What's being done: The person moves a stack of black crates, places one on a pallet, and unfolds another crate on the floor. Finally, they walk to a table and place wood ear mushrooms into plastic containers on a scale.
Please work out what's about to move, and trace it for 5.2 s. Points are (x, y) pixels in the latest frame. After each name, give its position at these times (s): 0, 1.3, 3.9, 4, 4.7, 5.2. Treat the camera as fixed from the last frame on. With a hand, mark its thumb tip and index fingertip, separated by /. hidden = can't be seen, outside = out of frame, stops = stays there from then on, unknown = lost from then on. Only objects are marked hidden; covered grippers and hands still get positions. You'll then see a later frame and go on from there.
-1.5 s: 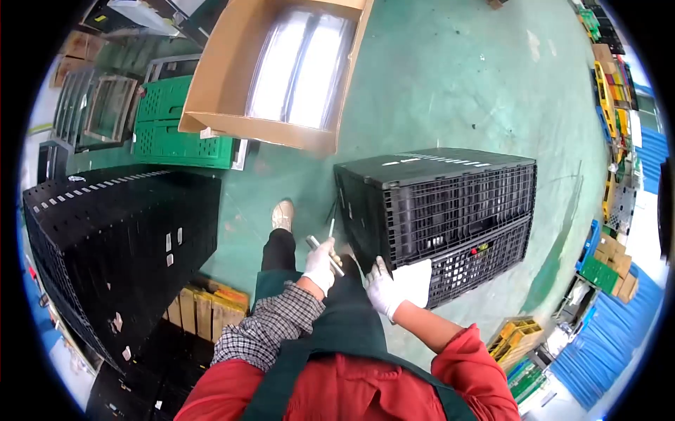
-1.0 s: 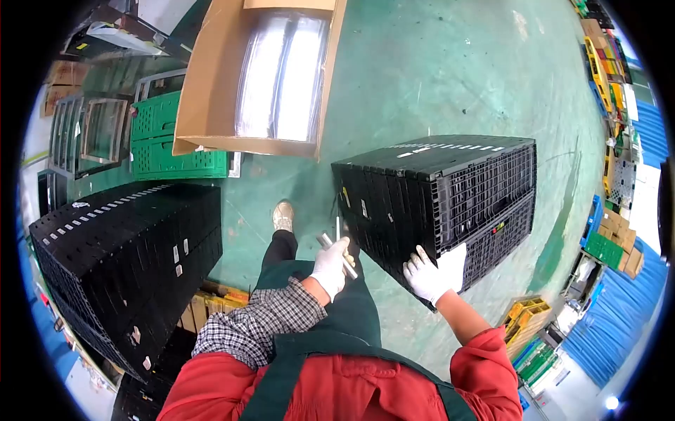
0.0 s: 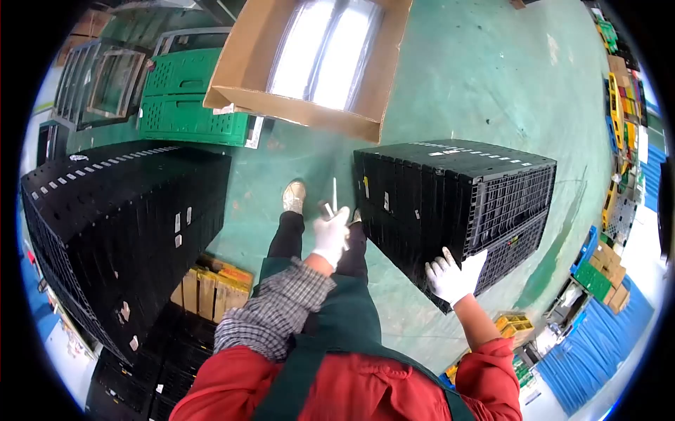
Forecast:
stack of folded black crates: (459, 213) outside hidden hidden hidden hidden
pen and thin metal tool: (331, 209) outside hidden (630, 88) hidden hidden
left hand: (343, 209)/(337, 215) outside unknown
right hand: (432, 277)/(430, 265) (404, 401)/(402, 392) unknown

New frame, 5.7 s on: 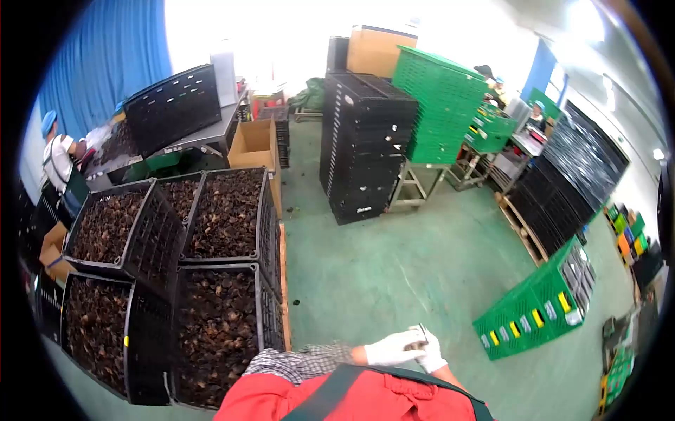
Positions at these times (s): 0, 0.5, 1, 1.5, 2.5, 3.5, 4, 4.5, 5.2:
pen and thin metal tool: (421, 336) (332, 187) (307, 105) (301, 72) (289, 61) (255, 89) (258, 96) hidden hidden
left hand: (422, 354)/(430, 341) (338, 180)/(338, 178) (308, 102)/(310, 103) (301, 71)/(302, 72) (290, 60)/(291, 61) (255, 87)/(254, 89) (256, 95)/(255, 97) (259, 101)/(257, 103) (296, 74)/(299, 77)
right hand: (416, 336)/(410, 331) (329, 202)/(326, 200) (335, 134)/(336, 137) (332, 107)/(334, 110) (300, 69)/(299, 68) (296, 72)/(295, 73) (287, 72)/(286, 74) (285, 76)/(285, 78) (259, 63)/(254, 64)

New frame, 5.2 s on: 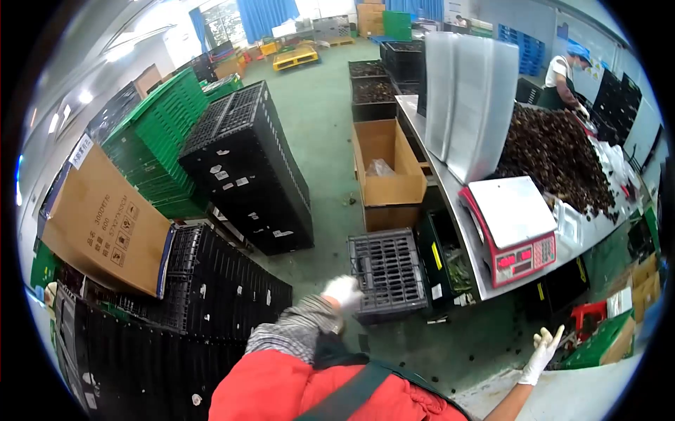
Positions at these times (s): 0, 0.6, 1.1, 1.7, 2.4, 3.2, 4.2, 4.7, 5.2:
black folding LOSCAM crate: (225, 119) (249, 88) (257, 77) (248, 93) (409, 186) (387, 227) (407, 215) (411, 221) (405, 228)
left hand: (360, 293)/(352, 287) (250, 129)/(245, 109) (247, 101)/(251, 87) (118, 99)/(134, 47) (327, 137)/(346, 148) (338, 236)/(342, 247) (373, 254)/(391, 241) (390, 257)/(399, 247) (390, 233)/(388, 227)
right hand: (539, 332)/(554, 323) (352, 250)/(362, 246) (333, 197)/(342, 195) (351, 183)/(365, 134) (371, 255)/(391, 247) (387, 244)/(398, 236) (440, 219)/(444, 222) (445, 223)/(452, 221) (403, 248)/(405, 242)

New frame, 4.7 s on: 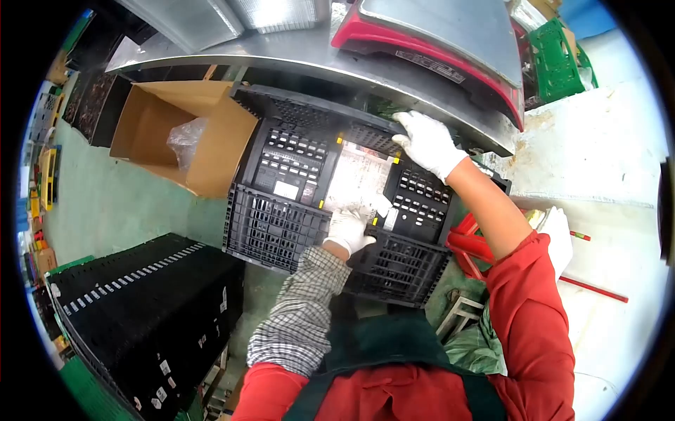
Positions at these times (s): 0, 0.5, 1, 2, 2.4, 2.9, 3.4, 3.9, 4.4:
black folding LOSCAM crate: (348, 198) (355, 213) (359, 217) hidden hidden hidden hidden hidden hidden
left hand: (373, 246)/(359, 219) (341, 238)/(323, 229) (318, 219)/(302, 195) (566, 170)/(584, 148) (602, 169)/(593, 152) (571, 16)/(561, 4) outside outside unknown
right hand: (395, 140)/(396, 121) (379, 228)/(368, 217) (364, 260)/(371, 255) (565, 275)/(562, 274) (591, 240)/(589, 237) (587, 112)/(583, 113) outside outside unknown

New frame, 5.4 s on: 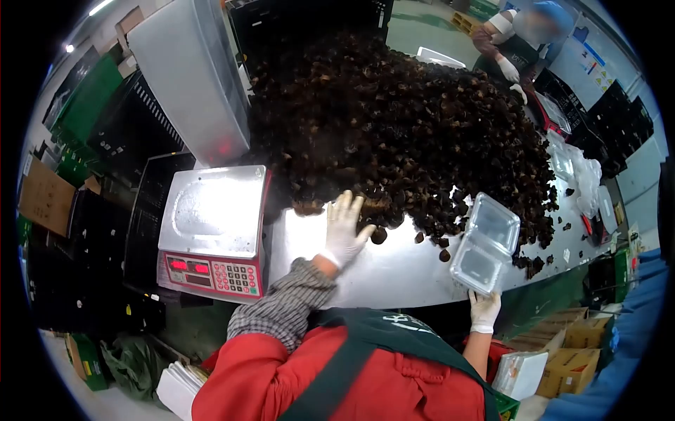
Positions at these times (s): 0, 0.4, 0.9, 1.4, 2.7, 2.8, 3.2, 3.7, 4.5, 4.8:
small clear clamshell container: (485, 243) (484, 233) (484, 233) (484, 233) (484, 233) (484, 233) (484, 233) (484, 233) (528, 229) (529, 252)
large clear clamshell container: hidden hidden hidden hidden hidden hidden (495, 210) (339, 212) (203, 217) (203, 217)
clump of wood ear mushrooms: (376, 208) (376, 208) (361, 210) (421, 246) hidden hidden hidden hidden hidden hidden
left hand: (366, 224)/(353, 195) (296, 181)/(298, 177) (352, 215)/(352, 208) (425, 239)/(434, 238) (548, 241)/(545, 234) (518, 242)/(516, 237) (433, 262)/(431, 257) (323, 286)/(331, 283) (297, 282)/(277, 259) (317, 274)/(287, 253)
right hand: (498, 291)/(494, 281) (495, 290)/(493, 288) (445, 272)/(447, 259) (446, 252)/(442, 238) (485, 245)/(484, 238) (479, 245)/(479, 239) (508, 238)/(510, 237) (422, 288)/(433, 269) (503, 277)/(503, 262) (499, 278)/(505, 264)

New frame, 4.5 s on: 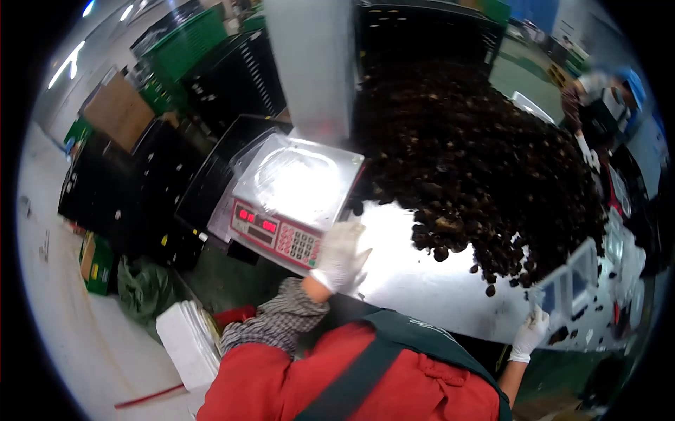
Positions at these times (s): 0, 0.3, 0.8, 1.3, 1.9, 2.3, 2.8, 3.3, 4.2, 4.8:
small clear clamshell container: (564, 286) (556, 313) (554, 291) stops
handful of wood ear mushrooms: hidden hidden hidden (407, 128) (409, 157) (475, 166) (396, 174) (384, 132) (452, 135) (470, 162)
left hand: (364, 250)/(356, 224) (378, 255)/(359, 227) (399, 191)/(371, 179) (412, 114)/(398, 118) (407, 139)/(399, 145) (481, 167)/(459, 161) (408, 178)/(385, 165) (388, 125)/(373, 124) (448, 136)/(444, 132) (468, 159)/(471, 155)
right hand: (530, 319)/(535, 305) (524, 324)/(533, 313) (465, 283)/(475, 266) (467, 269)/(475, 255) (472, 267)/(479, 254) (467, 272)/(474, 260) (470, 266)/(477, 254) (471, 262)/(478, 256) stops

